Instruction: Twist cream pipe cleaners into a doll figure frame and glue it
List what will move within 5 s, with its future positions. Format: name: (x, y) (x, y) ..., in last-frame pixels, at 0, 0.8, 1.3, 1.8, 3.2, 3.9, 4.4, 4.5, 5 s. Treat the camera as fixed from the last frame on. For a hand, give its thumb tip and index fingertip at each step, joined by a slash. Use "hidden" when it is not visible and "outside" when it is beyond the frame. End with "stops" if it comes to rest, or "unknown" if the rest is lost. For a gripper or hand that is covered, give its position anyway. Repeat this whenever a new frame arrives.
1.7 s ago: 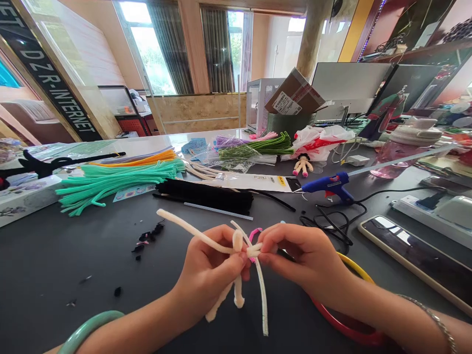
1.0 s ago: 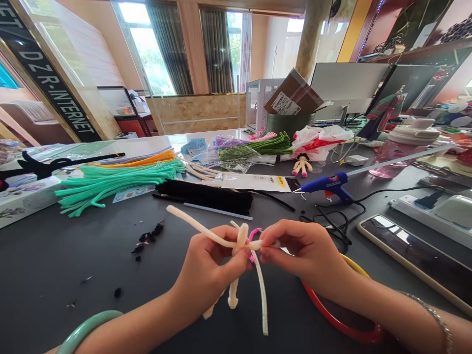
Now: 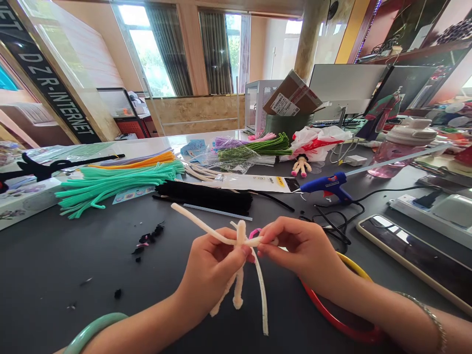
cream pipe cleaner doll frame: (240, 250) (229, 247) (229, 244) (232, 244) (230, 246) (246, 262) (268, 299) (269, 308) (254, 277)
left hand: (251, 246)/(254, 254) (241, 240)/(240, 249) (238, 232)/(240, 243) (239, 231)/(240, 245) (235, 231)/(238, 246) (261, 250)/(262, 258) (271, 309)/(269, 318) (271, 323)/(270, 334) (273, 272)/(268, 272)
right hand: (257, 250)/(264, 250) (256, 245)/(255, 246) (249, 250)/(256, 255) (247, 258)/(254, 268) (252, 257)/(257, 268) (255, 253)/(261, 272) (261, 253)/(256, 251) (260, 259)/(259, 262) (255, 302)/(237, 311)

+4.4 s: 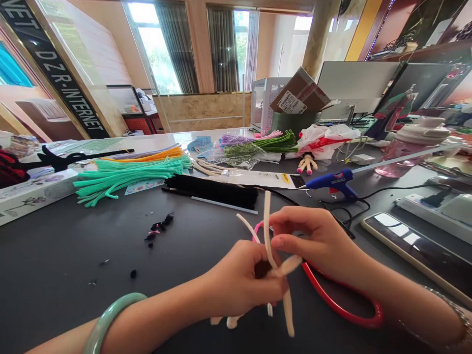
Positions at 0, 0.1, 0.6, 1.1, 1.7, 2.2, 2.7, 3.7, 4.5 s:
cream pipe cleaner doll frame: (274, 277) (276, 285) (262, 258) (257, 244) (264, 237) (260, 223) (261, 221) (251, 213) (253, 214)
left hand: (277, 287)/(276, 294) (277, 299)/(276, 307) (278, 257)/(274, 256) (273, 242)/(268, 236) (267, 236)/(262, 228) (257, 239)/(251, 229) (259, 238)/(257, 237) (250, 224)/(243, 223) (253, 222)/(245, 220)
right hand: (269, 236)/(264, 235) (268, 242)/(267, 245) (264, 276)/(248, 282) (263, 255)/(256, 270) (269, 259)/(266, 258) (277, 259)/(276, 267) (274, 249)/(275, 263) (260, 243)/(266, 247) (257, 245)/(257, 250)

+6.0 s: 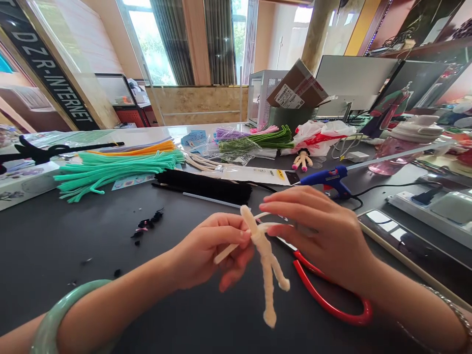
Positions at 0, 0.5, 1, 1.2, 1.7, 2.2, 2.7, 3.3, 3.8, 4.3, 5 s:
cream pipe cleaner doll frame: (262, 246) (259, 237) (260, 234) (261, 242) (266, 243) (269, 244) (275, 236) (273, 238) (274, 237) (271, 244) (271, 245)
left hand: (253, 239)/(248, 252) (255, 226)/(249, 238) (249, 224)/(246, 226) (250, 226)/(248, 231) (251, 229)/(250, 238) (252, 233)/(250, 242) (258, 236)/(252, 240) (248, 233)/(249, 237) (254, 236)/(248, 242) (258, 239)/(257, 258) (263, 245)/(259, 262)
right hand: (273, 222)/(263, 217) (266, 222)/(251, 229) (260, 218)/(257, 227) (254, 227)/(252, 234) (255, 227)/(252, 237) (260, 227)/(257, 234) (265, 217)/(268, 230) (262, 219)/(268, 233) (264, 220)/(266, 231) (265, 231)/(264, 240) (261, 235)/(260, 244)

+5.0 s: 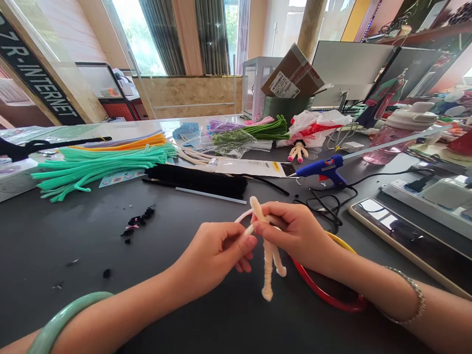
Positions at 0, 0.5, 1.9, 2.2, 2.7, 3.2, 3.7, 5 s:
cream pipe cleaner doll frame: (266, 238) (251, 227) (236, 236) (233, 239) (240, 247) (241, 249) (240, 248) (241, 241)
blue hot glue gun: (325, 167) (325, 167) (325, 167) (325, 167) (325, 167) (325, 167) (327, 166) (392, 98)
left hand: (258, 238)/(254, 256) (250, 220)/(258, 245) (245, 216)/(249, 223) (245, 217)/(248, 228) (256, 229)/(255, 235) (260, 234)/(254, 246) (258, 233)/(253, 243) (259, 238)/(247, 232)
right hand: (255, 228)/(255, 237) (254, 218)/(246, 215) (264, 207)/(260, 214) (270, 242)/(264, 261) (347, 186)/(346, 187) (337, 179)/(334, 173) (336, 181)/(332, 175) (356, 116)/(354, 119)

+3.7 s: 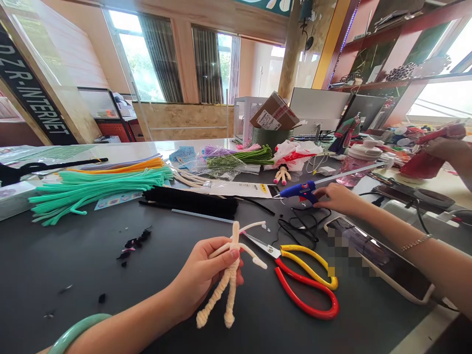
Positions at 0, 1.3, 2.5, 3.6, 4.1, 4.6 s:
cream pipe cleaner doll frame: (232, 263) (233, 256) (228, 248) stops
blue hot glue gun: (303, 191) (334, 149) (278, 212) (274, 210) (273, 209) (271, 208)
left hand: (246, 249)/(243, 258) (247, 253)/(238, 250) (238, 247)/(235, 245) stops
right hand: (313, 202)/(310, 197) (318, 155)/(317, 157) (273, 231)/(278, 225) (271, 231)/(274, 225) (269, 228)/(271, 223) (269, 227)/(274, 222)

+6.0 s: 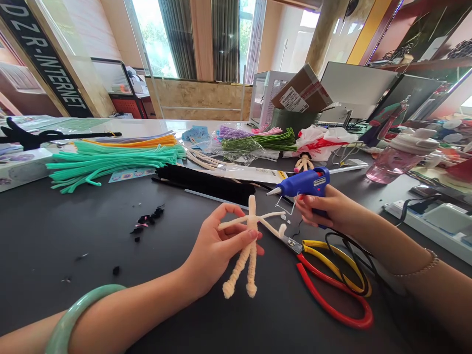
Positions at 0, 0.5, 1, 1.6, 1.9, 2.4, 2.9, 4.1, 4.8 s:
cream pipe cleaner doll frame: (251, 235) (255, 243) (255, 243) (258, 245) (260, 257) (255, 257) (254, 258) (252, 274) (254, 276)
blue hot glue gun: (308, 184) (307, 185) (308, 188) (304, 195) (306, 194) (303, 191) (299, 186) (313, 186) (314, 184)
left hand: (263, 229)/(243, 220) (259, 226)/(249, 230) (256, 226)/(252, 228) (259, 223)/(241, 234) (269, 228)/(236, 241) (258, 227)/(240, 234) (258, 225)/(242, 230) (264, 253)/(262, 234) (272, 249)/(265, 238)
right hand: (302, 199)/(308, 212) (295, 200)/(296, 208) (297, 202)/(296, 210) (293, 211)/(293, 219) (291, 220)/(294, 217) (297, 209)/(288, 210) (308, 197)/(289, 210) (310, 193)/(309, 218) (315, 187)/(317, 216)

